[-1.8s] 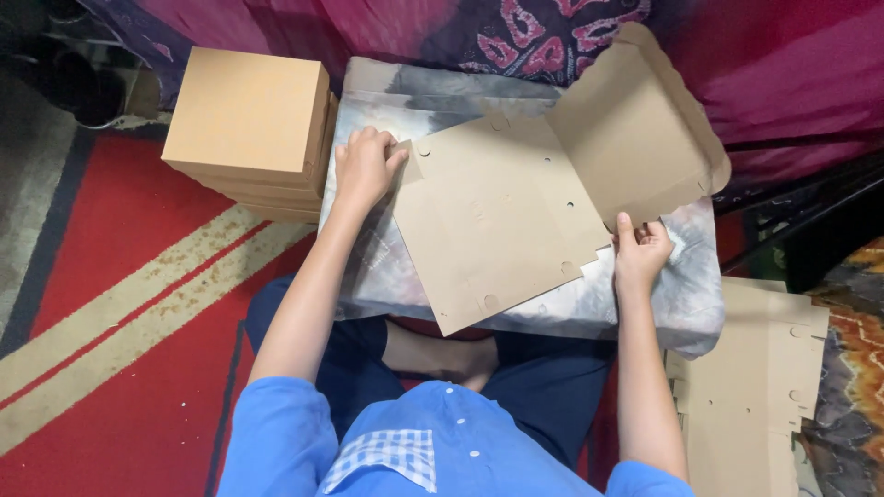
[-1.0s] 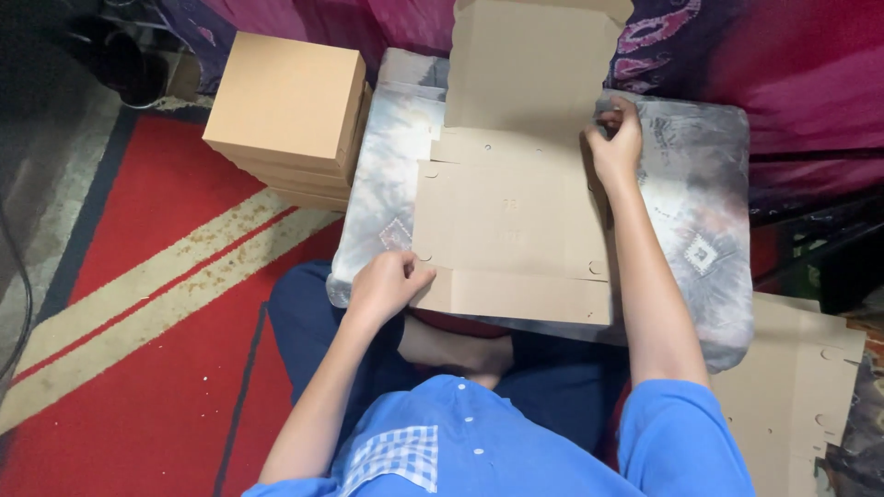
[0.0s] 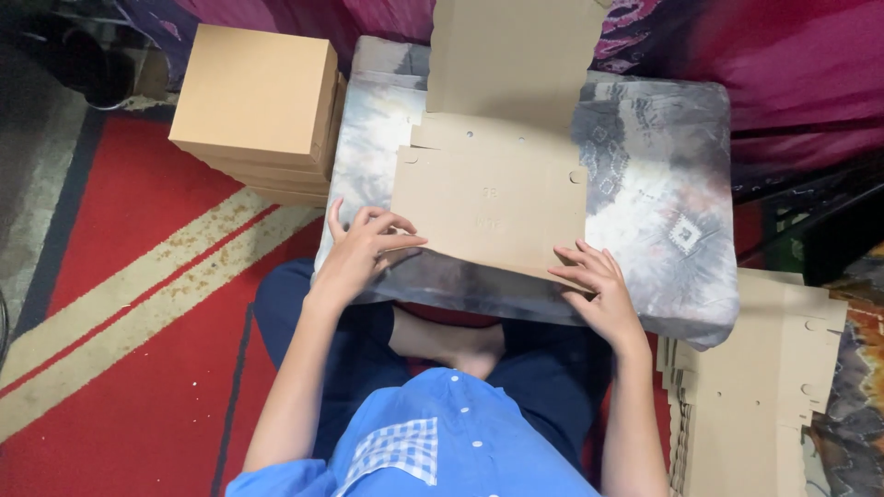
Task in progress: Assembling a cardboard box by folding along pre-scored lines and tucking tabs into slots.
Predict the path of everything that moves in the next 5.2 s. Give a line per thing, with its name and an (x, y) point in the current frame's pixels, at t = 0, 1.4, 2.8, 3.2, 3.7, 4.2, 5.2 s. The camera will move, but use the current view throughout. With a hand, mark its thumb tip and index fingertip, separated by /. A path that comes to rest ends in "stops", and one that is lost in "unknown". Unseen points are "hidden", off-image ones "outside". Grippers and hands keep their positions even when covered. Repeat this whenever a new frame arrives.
left hand: (416, 255)/(420, 248) (439, 280)/(451, 255) (439, 274)/(450, 252) (470, 275)/(481, 255) (420, 260)/(424, 245) (471, 273)/(483, 251) (464, 276)/(475, 257)
right hand: (560, 292)/(547, 271) (520, 295)/(525, 263) (508, 294)/(520, 256) (487, 288)/(487, 254) (534, 288)/(538, 261) (493, 278)/(488, 250) (504, 281)/(493, 254)

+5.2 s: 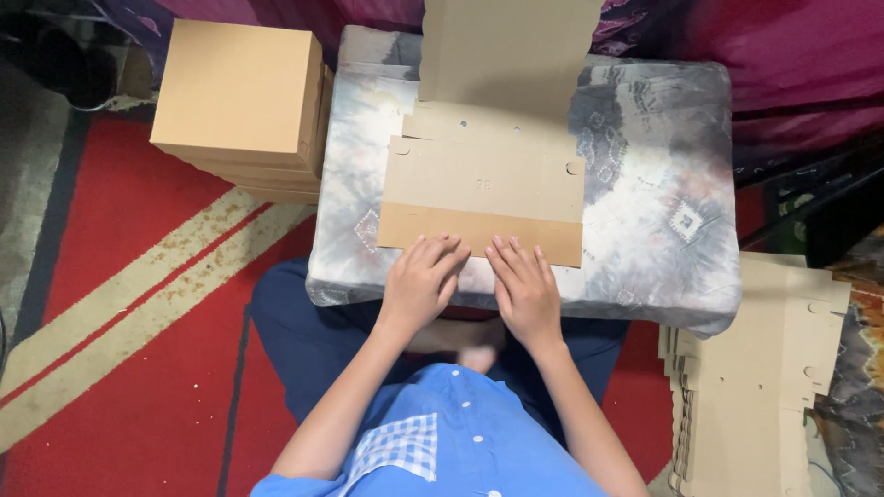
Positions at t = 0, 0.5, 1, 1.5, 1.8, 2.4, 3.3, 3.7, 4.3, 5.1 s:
flat die-cut cardboard box blank: (489, 134) (487, 135) (484, 142) (481, 140) (475, 161) (479, 226) (473, 188) (485, 188) stops
left hand: (456, 271)/(467, 252) (422, 257)/(410, 207) (399, 271)/(404, 236) (397, 264)/(394, 260) (402, 287)/(395, 282) (385, 277)/(378, 258) (399, 186)/(370, 158) (412, 184)/(389, 150) (464, 270)/(476, 240) (443, 278)/(452, 256)
right hand: (497, 274)/(485, 247) (541, 263)/(565, 219) (562, 279)/(591, 223) (560, 275)/(565, 266) (572, 298)/(574, 285) (644, 278)/(661, 247) (555, 140)/(564, 127) (560, 200)/(583, 166) (485, 273)/(483, 241) (494, 285)/(499, 253)

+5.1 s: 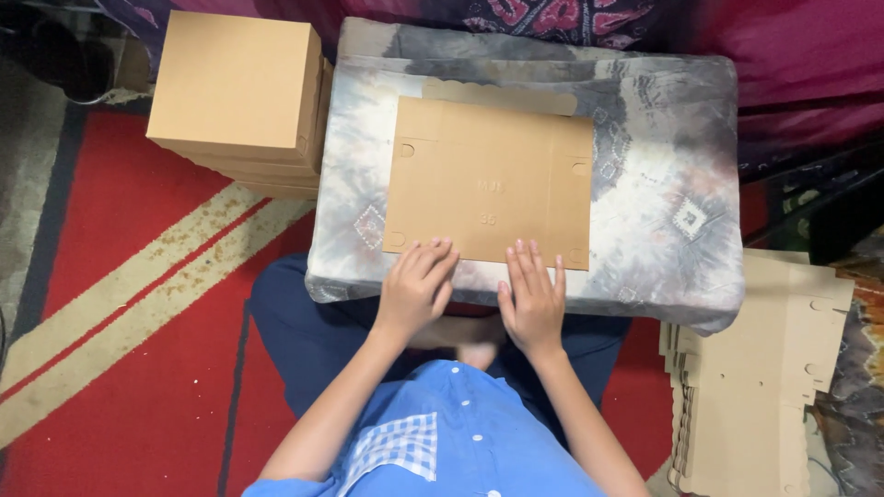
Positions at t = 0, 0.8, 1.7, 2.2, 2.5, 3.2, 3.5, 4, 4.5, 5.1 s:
left hand: (448, 272)/(458, 250) (419, 264)/(429, 249) (416, 257)/(426, 245) (474, 267)/(484, 252) (448, 264)/(459, 254) (480, 276)/(489, 262) (455, 268)/(467, 256) (437, 261)/(449, 245) (451, 263)/(461, 253) (425, 247)/(426, 219)
right hand: (500, 280)/(505, 248) (540, 287)/(541, 257) (545, 280)/(543, 252) (486, 273)/(483, 246) (511, 279)/(507, 252) (484, 279)/(487, 250) (502, 284)/(498, 254) (523, 279)/(524, 252) (505, 277)/(498, 252) (557, 239)/(572, 212)

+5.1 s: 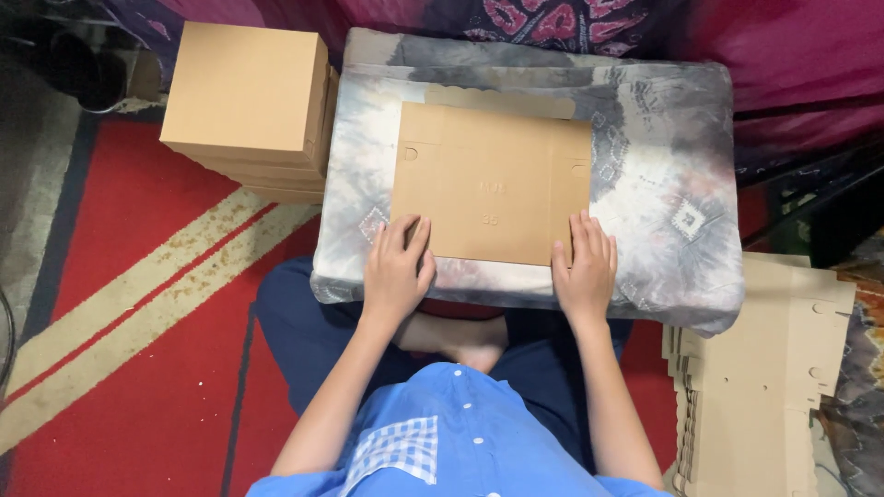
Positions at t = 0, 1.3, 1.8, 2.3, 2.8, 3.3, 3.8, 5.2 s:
flat die-cut cardboard box blank: (493, 182) (506, 197) (573, 218) (607, 198) (537, 188) (571, 188) (568, 183) (552, 176)
left hand: (427, 250)/(429, 222) (483, 229)/(479, 178) (527, 220)/(530, 198) (508, 233)/(510, 207) (444, 210)/(421, 156) (430, 188)/(422, 161) (446, 250)/(450, 206) (462, 250)/(476, 231)
right hand: (558, 242)/(572, 217) (581, 218)/(589, 212) (646, 255)/(660, 254) (650, 256)/(698, 261) (484, 272)/(466, 252) (539, 281)/(523, 241) (551, 268)/(529, 247) (502, 255)/(500, 229)

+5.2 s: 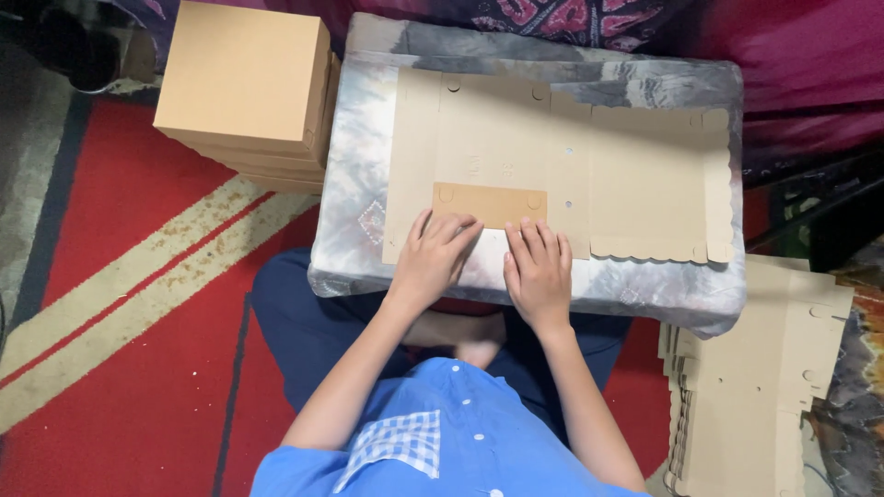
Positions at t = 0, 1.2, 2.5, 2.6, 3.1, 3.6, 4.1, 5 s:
left hand: (467, 246)/(481, 228) (475, 250)/(487, 229) (458, 245)/(472, 227) (443, 243)/(455, 224) (474, 247)/(485, 231) (434, 239)/(446, 223) (469, 248)/(481, 225) (452, 240)/(458, 218)
right hand: (507, 252)/(506, 226) (483, 262)/(488, 229) (508, 258)/(509, 226) (522, 260)/(525, 227) (496, 260)/(494, 224) (531, 258)/(530, 226) (497, 257)/(496, 222) (517, 252)/(524, 220)

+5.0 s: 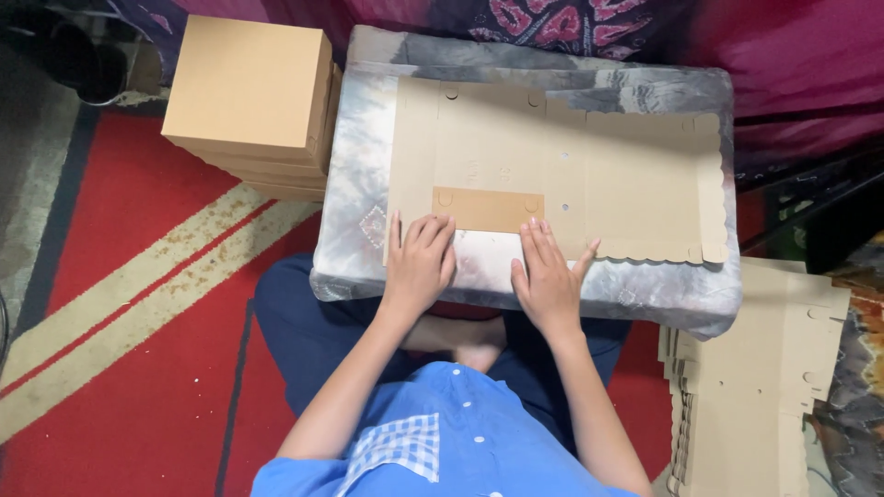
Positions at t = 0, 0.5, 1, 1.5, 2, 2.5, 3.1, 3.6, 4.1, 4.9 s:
flat die-cut cardboard box blank: (557, 175) (558, 176) (557, 176) (560, 178) (555, 176) (556, 176) (561, 175) (560, 177) (606, 188) (608, 189)
left hand: (449, 246)/(455, 224) (448, 249)/(459, 225) (461, 256)/(467, 230) (433, 249)/(442, 225) (471, 257)/(479, 231) (437, 246)/(439, 225) (461, 253)/(472, 230) (450, 253)/(452, 228) (492, 267)/(499, 235) (457, 281)/(458, 237)
right hand: (515, 258)/(521, 226) (511, 255)/(507, 224) (501, 262)/(500, 229) (524, 263)/(520, 230) (483, 257)/(479, 225) (535, 258)/(538, 225) (504, 257)/(501, 223) (527, 256)/(525, 224) (571, 264)/(574, 234) (497, 257)/(498, 221)

